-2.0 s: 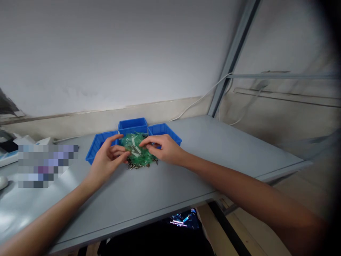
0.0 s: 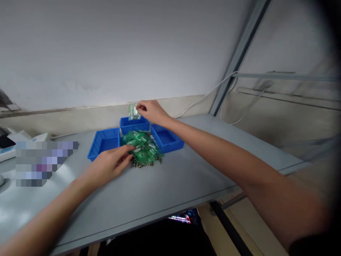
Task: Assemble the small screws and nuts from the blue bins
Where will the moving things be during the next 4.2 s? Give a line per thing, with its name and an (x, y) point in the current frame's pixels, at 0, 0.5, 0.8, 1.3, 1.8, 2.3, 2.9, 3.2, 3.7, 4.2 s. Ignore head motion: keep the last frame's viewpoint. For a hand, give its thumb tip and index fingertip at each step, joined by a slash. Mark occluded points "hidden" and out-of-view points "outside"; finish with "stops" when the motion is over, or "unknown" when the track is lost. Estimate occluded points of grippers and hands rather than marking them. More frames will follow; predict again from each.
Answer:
small green zip bag with hardware: (134, 111) (147, 121) stops
small green zip bag: hidden hidden (141, 141) (140, 150) (140, 155) (140, 155) (138, 150) (138, 150) (138, 151) (139, 156)
left hand: (132, 155)/(135, 149) (137, 166)/(138, 164) (138, 166)/(139, 164) (140, 163)/(133, 171) (138, 160)/(134, 165) (136, 155)/(136, 159) (138, 158)/(133, 162) (135, 159)/(133, 161) (136, 159)/(133, 160) (138, 161)/(132, 162)
right hand: (141, 111)/(137, 113) (137, 142)/(140, 138) (145, 137)/(143, 138) (151, 144)/(145, 143) (145, 159)/(139, 155) (146, 165)/(140, 151) (146, 156)/(155, 154) (146, 155)/(150, 158) (147, 152)/(155, 159) (147, 156)/(158, 160)

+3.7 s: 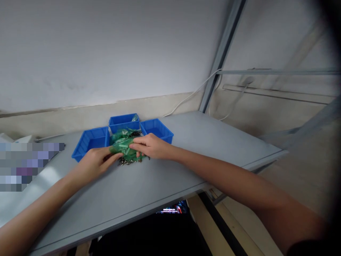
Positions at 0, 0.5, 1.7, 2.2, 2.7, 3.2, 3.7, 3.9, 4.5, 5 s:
small green zip bag: (123, 147) (124, 152) (124, 157) (123, 157) (124, 157) (125, 158) (124, 158) (124, 158) (126, 156) (126, 155)
left hand: (121, 155)/(120, 158) (123, 158)/(118, 159) (125, 163)/(120, 165) (125, 163)/(121, 165) (125, 163)/(120, 163) (123, 164)/(116, 165) (123, 164)/(117, 165) (123, 164)/(121, 161) (124, 163)/(123, 158) (124, 163)/(124, 158)
right hand: (131, 147)/(139, 154) (132, 151)/(143, 155) (131, 157)/(131, 160) (132, 159)/(130, 160) (132, 159)/(130, 160) (133, 159)/(129, 158) (133, 160)/(132, 158) (132, 161)/(132, 159) stops

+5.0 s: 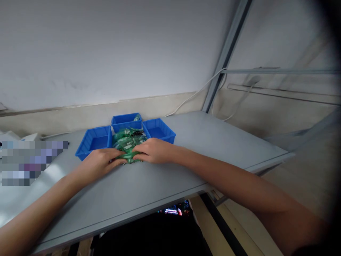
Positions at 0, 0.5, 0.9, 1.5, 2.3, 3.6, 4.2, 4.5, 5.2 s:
small green zip bag: (128, 155) (128, 155) (128, 155) (127, 153) (127, 151) (128, 151) (127, 150) (127, 151) (126, 147)
left hand: (125, 162)/(126, 158) (125, 162)/(125, 159) (125, 162)/(125, 159) (125, 160)/(126, 156) (122, 156)/(126, 152) (122, 157)/(125, 153) (122, 155)/(121, 158) (122, 155)/(117, 159) (120, 151)/(118, 152)
right hand: (134, 159)/(136, 157) (134, 159)/(136, 158) (134, 158)/(135, 157) (133, 157)/(134, 156) (134, 153)/(135, 153) (134, 153)/(137, 154) (133, 151)/(135, 153) (132, 152)/(133, 152) (132, 148)/(138, 156)

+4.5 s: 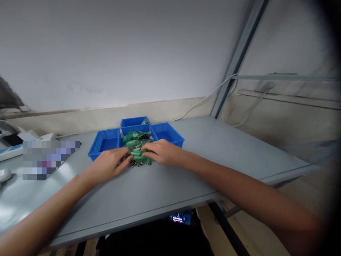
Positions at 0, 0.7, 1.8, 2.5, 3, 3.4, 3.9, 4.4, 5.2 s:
small green zip bag: (136, 154) (136, 149) (135, 146) (135, 146) (135, 147) (136, 150) (136, 151) (138, 151) (136, 148)
left hand: (132, 158)/(127, 162) (131, 154)/(128, 154) (128, 148)/(123, 155) (129, 149)/(125, 155) (131, 154)/(128, 157) (135, 164)/(139, 160) (130, 152)/(130, 152) (130, 156)/(131, 158) (129, 151)/(128, 154)
right hand: (142, 155)/(142, 156) (142, 152)/(147, 160) (146, 144)/(147, 147) (144, 145)/(145, 146) (142, 150)/(146, 151) (139, 163)/(140, 158) (145, 155)/(143, 156) (152, 148)/(144, 153) (145, 147)/(142, 147)

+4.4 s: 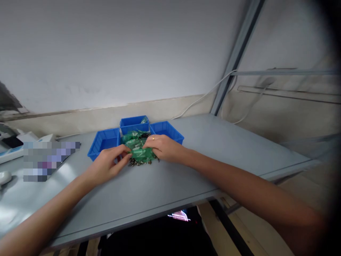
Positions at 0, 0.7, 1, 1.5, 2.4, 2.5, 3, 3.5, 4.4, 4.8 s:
left hand: (130, 156)/(131, 157) (128, 150)/(128, 153) (129, 151)/(129, 153) (128, 150)/(129, 151) (128, 148)/(128, 148) (128, 148)/(128, 148) (128, 148)/(127, 147) (128, 147)/(127, 147) (128, 147)/(128, 148) (132, 154)/(132, 155)
right hand: (152, 147)/(144, 152) (145, 146)/(142, 146) (145, 145)/(143, 146) (145, 145)/(143, 147) (146, 148)/(145, 147) (146, 148)/(145, 147) (146, 148)/(146, 148) (146, 149)/(145, 148) (146, 148)/(146, 147) (142, 149)/(147, 146)

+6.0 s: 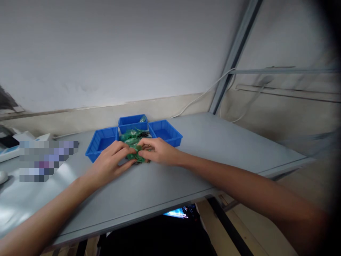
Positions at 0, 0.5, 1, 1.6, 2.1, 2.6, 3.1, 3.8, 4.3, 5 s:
left hand: (133, 160)/(136, 155) (134, 159)/(135, 153) (134, 160)/(134, 154) (135, 159)/(134, 154) (135, 158)/(132, 154) (129, 150)/(126, 146) (130, 149)/(123, 159) (133, 154)/(134, 161) (135, 156)/(131, 166) (133, 158)/(136, 157)
right hand: (140, 154)/(138, 154) (140, 154)/(139, 154) (141, 154)/(139, 154) (140, 154)/(138, 155) (141, 154)/(139, 154) (144, 146)/(143, 147) (142, 144)/(141, 146) (140, 147)/(137, 149) (142, 149)/(139, 149) (137, 156)/(141, 155)

